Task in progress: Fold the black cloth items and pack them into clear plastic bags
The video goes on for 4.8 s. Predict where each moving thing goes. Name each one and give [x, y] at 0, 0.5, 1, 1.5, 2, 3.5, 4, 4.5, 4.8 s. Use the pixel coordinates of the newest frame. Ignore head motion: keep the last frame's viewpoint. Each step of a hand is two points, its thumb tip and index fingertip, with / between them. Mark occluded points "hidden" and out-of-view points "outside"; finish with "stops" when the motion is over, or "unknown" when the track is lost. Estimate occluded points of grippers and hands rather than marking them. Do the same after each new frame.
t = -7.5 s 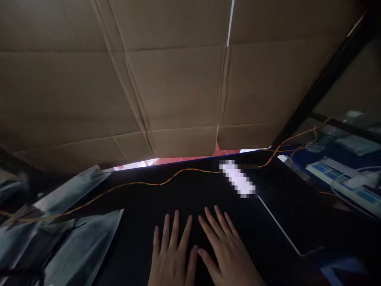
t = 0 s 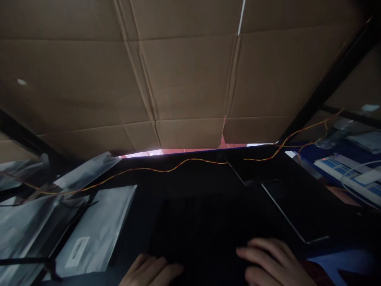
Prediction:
black cloth: [199, 242] [197, 239] [197, 225] [194, 223] [195, 218] [198, 220] [205, 220] [208, 220] [207, 216]
right hand: [251, 272]/[244, 272] [232, 232]/[222, 211] [217, 196]/[213, 172] [205, 211]/[201, 188] [208, 206]/[201, 188] [243, 217]/[234, 216] [229, 205]/[224, 204] [256, 206]/[262, 206] [248, 201]/[253, 211]

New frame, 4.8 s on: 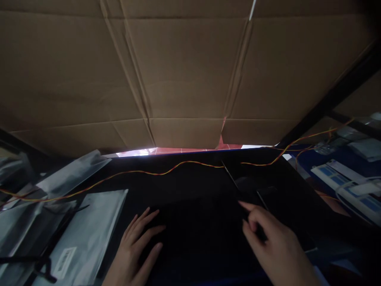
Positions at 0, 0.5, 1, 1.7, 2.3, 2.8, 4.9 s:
black cloth: [199, 232] [189, 232] [195, 230] [195, 231] [191, 228] [190, 230] [193, 248]
clear plastic bag: [89, 236] [89, 236] [89, 236] [89, 236] [89, 236] [89, 236] [150, 241]
left hand: [155, 242]/[164, 224] [158, 240]/[165, 227] [155, 244]/[164, 224] [159, 244]/[167, 224] [172, 252]/[183, 234] [175, 245]/[185, 222] [119, 253]/[123, 254]
right hand: [243, 219]/[248, 230] [214, 232]/[204, 214] [232, 218]/[232, 207] [229, 216]/[232, 212] [208, 228]/[205, 225] [203, 240]/[187, 232] [173, 262]/[170, 268]

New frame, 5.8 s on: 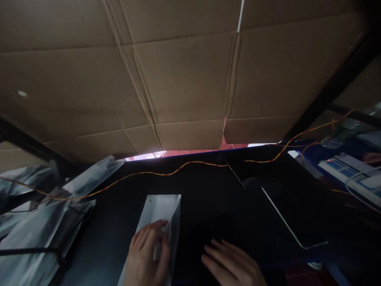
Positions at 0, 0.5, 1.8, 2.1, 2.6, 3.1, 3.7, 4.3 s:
black cloth: [205, 242] [207, 237] [210, 246] [206, 247] [209, 246] [206, 246] [196, 251] [185, 250]
clear plastic bag: [155, 238] [169, 240] [169, 243] [168, 245] [175, 242] [173, 238] [173, 243] [171, 245]
left hand: [163, 235]/[166, 239] [178, 234]/[183, 239] [184, 242]/[189, 243] [183, 246]/[188, 251] [187, 246]/[192, 250] [188, 238]/[193, 240] [186, 261]/[190, 222] [181, 275]/[179, 218]
right hand: [214, 265]/[199, 259] [192, 250]/[185, 245] [206, 239]/[199, 234] [193, 227]/[185, 220] [194, 227]/[185, 216] [201, 275]/[189, 247] [178, 285]/[172, 268] outside/[168, 261]

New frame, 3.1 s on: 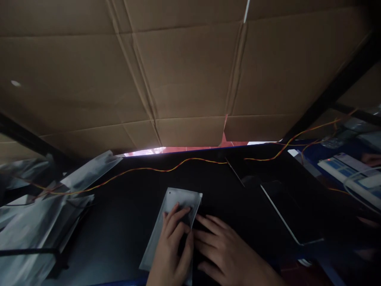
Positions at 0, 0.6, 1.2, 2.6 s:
black cloth: [205, 242] [196, 246] [184, 246] [181, 241]
clear plastic bag: [173, 234] [172, 238] [170, 240] [182, 239]
left hand: [188, 234]/[193, 236] [185, 257]/[190, 218] [180, 270]/[179, 214] [188, 216]/[192, 200]
right hand: [200, 270]/[189, 243] [177, 280]/[172, 263] [180, 285]/[168, 256] [216, 217]/[208, 214]

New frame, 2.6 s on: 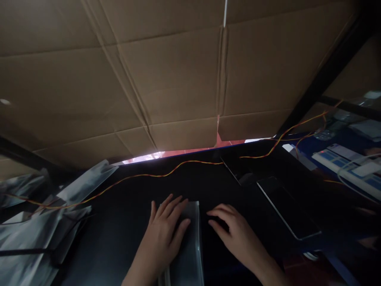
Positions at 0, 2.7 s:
right hand: [212, 219]/[204, 216] [207, 224]/[203, 204]

